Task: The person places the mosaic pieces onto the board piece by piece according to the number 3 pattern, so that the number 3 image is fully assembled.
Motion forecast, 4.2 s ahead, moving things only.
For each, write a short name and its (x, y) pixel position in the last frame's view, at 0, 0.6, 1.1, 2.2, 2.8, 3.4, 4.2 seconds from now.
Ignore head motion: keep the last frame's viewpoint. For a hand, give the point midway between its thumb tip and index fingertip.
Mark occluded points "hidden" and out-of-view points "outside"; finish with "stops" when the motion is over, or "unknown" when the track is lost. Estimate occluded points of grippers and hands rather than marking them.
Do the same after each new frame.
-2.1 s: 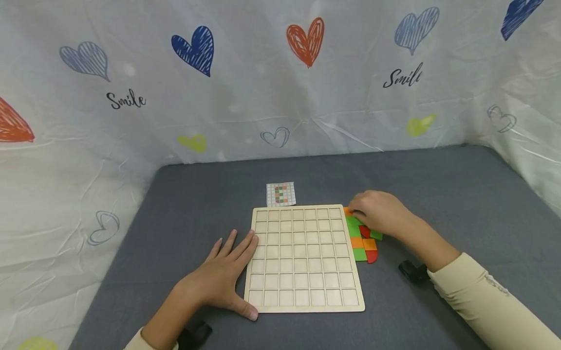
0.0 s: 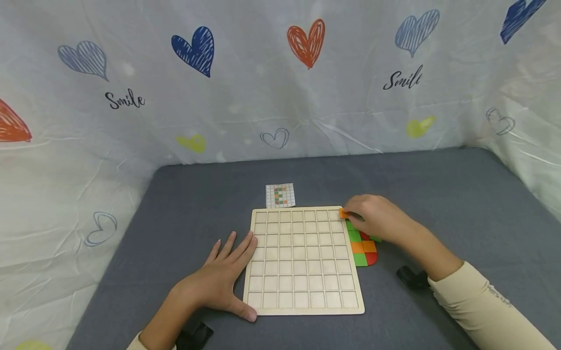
orange square tile: (345, 214) (333, 215) (328, 221) (317, 225) (313, 227) stops
right hand: (344, 217) (333, 221) (327, 224) (318, 229) (315, 230) (312, 230) (330, 229)

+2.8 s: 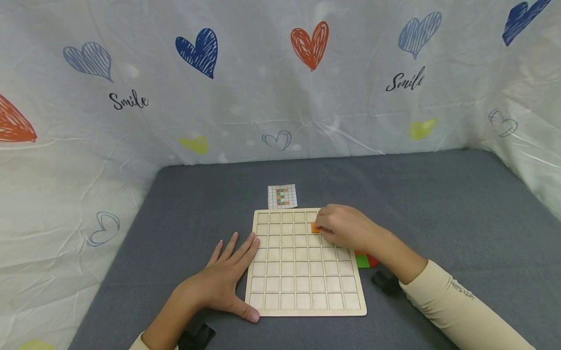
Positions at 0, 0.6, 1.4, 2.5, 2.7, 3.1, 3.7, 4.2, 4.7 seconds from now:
green square tile: hidden hidden hidden (379, 234) (379, 234) (378, 230) (369, 226) (359, 224) (347, 224)
right hand: (317, 231) (314, 231) (332, 230) (374, 240) (374, 240) (373, 234) (364, 229) (355, 228) (343, 228)

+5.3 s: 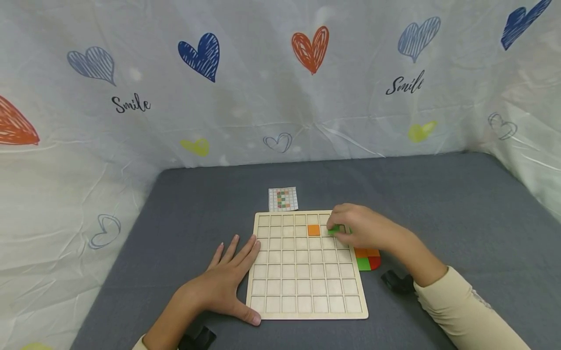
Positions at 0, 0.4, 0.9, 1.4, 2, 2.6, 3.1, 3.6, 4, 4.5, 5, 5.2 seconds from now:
green square tile: (334, 228) (329, 230) (324, 231) (315, 231) (309, 231) (304, 232) stops
right hand: (330, 234) (325, 234) (318, 235) (312, 235) (305, 236) (301, 236) (298, 237) (297, 238) (297, 237) (299, 235) (315, 227) (324, 225)

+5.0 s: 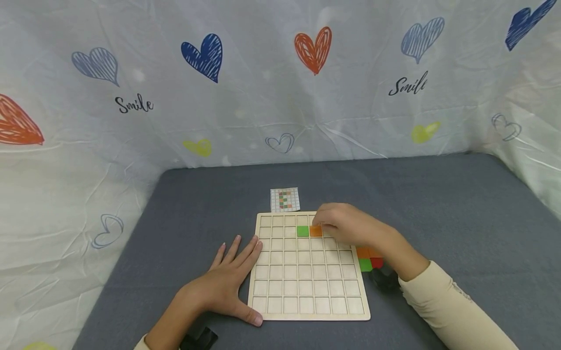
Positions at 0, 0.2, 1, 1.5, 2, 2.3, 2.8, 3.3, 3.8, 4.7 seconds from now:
red quarter-circle tile: hidden hidden (370, 238) (370, 238) (369, 238) (370, 239) (373, 241) (373, 241) (367, 237) (340, 229)
right hand: (317, 228) (326, 225) (355, 222) (367, 227) (369, 241) (370, 242) (375, 243) (376, 244) (372, 240) (344, 231)

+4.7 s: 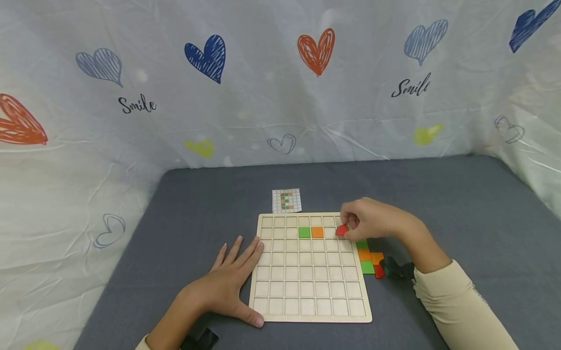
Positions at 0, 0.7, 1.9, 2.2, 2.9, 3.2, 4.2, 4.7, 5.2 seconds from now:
red quarter-circle tile: (342, 230) (323, 231) (295, 234) stops
right hand: (346, 233) (325, 233) (298, 235) (295, 235) (294, 236) (288, 237) (294, 243) (317, 243) (340, 238)

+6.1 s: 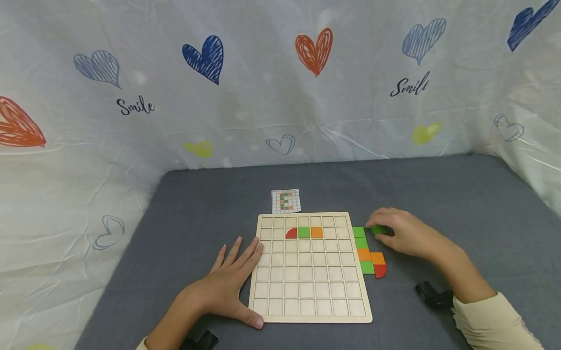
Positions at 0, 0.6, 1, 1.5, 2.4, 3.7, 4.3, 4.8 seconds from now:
green square tile: (377, 229) (375, 231) (373, 231) (364, 230) (342, 235) (317, 236) (304, 240) (297, 247)
right hand: (369, 234) (370, 235) (368, 233) (358, 233) (337, 238) (311, 240) (299, 243) (294, 250)

